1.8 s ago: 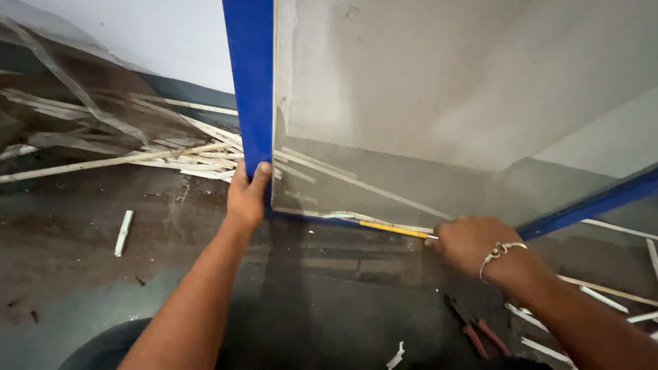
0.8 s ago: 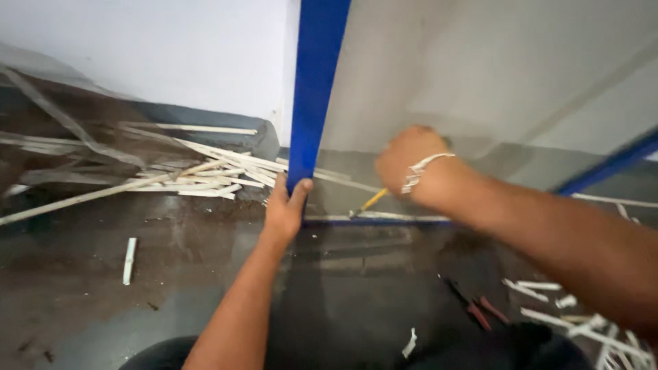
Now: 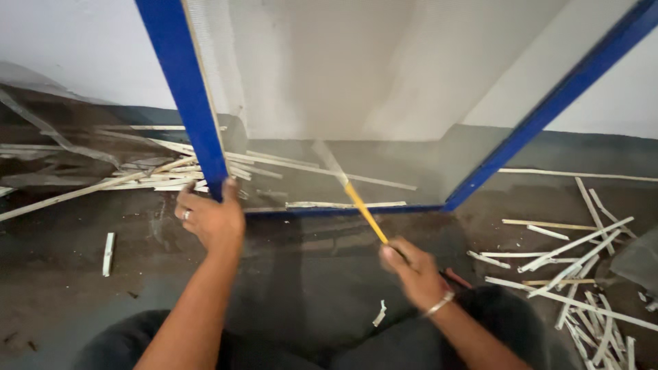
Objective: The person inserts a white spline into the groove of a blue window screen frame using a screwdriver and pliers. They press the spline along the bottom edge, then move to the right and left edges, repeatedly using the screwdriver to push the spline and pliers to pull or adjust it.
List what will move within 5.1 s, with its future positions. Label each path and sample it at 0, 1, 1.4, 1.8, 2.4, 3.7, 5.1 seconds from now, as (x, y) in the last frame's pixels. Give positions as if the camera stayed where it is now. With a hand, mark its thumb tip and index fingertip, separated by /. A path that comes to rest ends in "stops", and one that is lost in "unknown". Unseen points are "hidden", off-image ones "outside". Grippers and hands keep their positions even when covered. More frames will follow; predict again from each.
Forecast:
yellow screwdriver with green handle: (372, 223) (246, 225) (252, 221) (268, 193) (263, 214) (256, 216) (290, 182)
red-handled pliers: (454, 279) (454, 279) (454, 279) (454, 279) (454, 279) (454, 279) (426, 267)
blue window screen frame: (350, 103) (338, 120) (333, 122) (332, 122) (331, 109) (342, 109) (290, 114)
short white spline piece: (317, 205) (317, 205) (317, 205) (315, 193) (296, 196) hidden hidden
left hand: (244, 184)/(205, 183) (224, 236)/(207, 225) (233, 229)/(219, 215) (239, 199)/(239, 188) (238, 224)/(231, 207) (221, 231)/(221, 211) (287, 139)/(280, 170)
right hand: (382, 248)/(380, 254) (453, 187)/(463, 186) (447, 195)/(471, 189) (441, 198)/(464, 196) (309, 209)/(320, 198) (467, 184)/(487, 184) (430, 276)/(428, 267)

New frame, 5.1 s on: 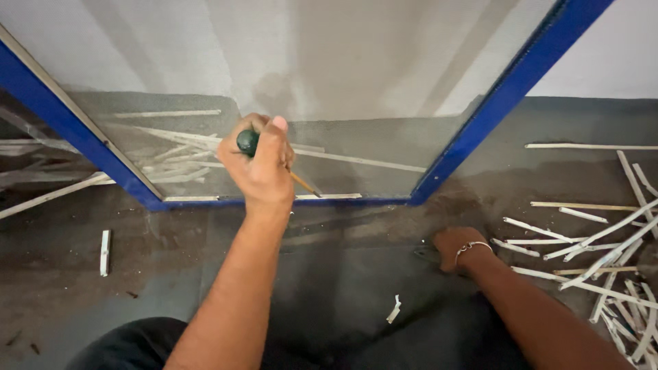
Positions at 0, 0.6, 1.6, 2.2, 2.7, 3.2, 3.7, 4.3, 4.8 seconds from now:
yellow screwdriver with green handle: (283, 169) (288, 169) (304, 143) (320, 137) (338, 132) (332, 137) (339, 134) (322, 138) (338, 188)
red-handled pliers: (442, 254) (435, 252) (425, 240) (496, 114) outside (342, 136) (365, 122) (425, 261) (420, 261)
left hand: (276, 119)/(270, 155) (287, 129)/(281, 159) (326, 105)/(312, 137) (348, 106)/(328, 136) (365, 109)/(349, 131) (361, 113)/(351, 125) (357, 124)/(359, 128) (348, 114)/(333, 139) (362, 196)/(349, 195)
right hand: (447, 261)/(445, 250) (448, 262)/(444, 249) (418, 243)/(427, 239) (481, 133)/(477, 124) (438, 53)/(434, 10) (421, 122)/(394, 90) (412, 149)/(406, 110) (422, 227)/(420, 208) (448, 150)/(432, 154)

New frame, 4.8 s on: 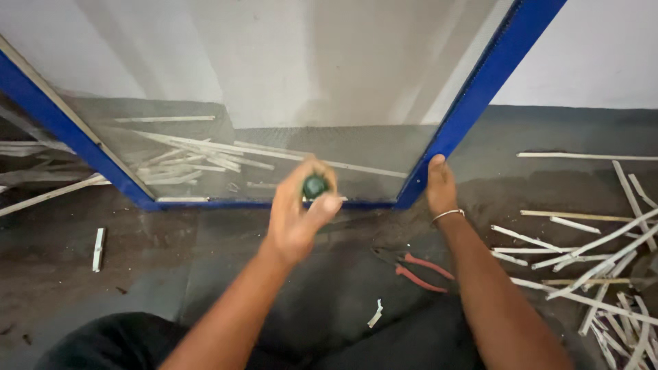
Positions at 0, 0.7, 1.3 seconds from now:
yellow screwdriver with green handle: (315, 189) (316, 281) (263, 262)
left hand: (336, 197)/(327, 197) (338, 350)/(347, 341) (215, 341)/(240, 279)

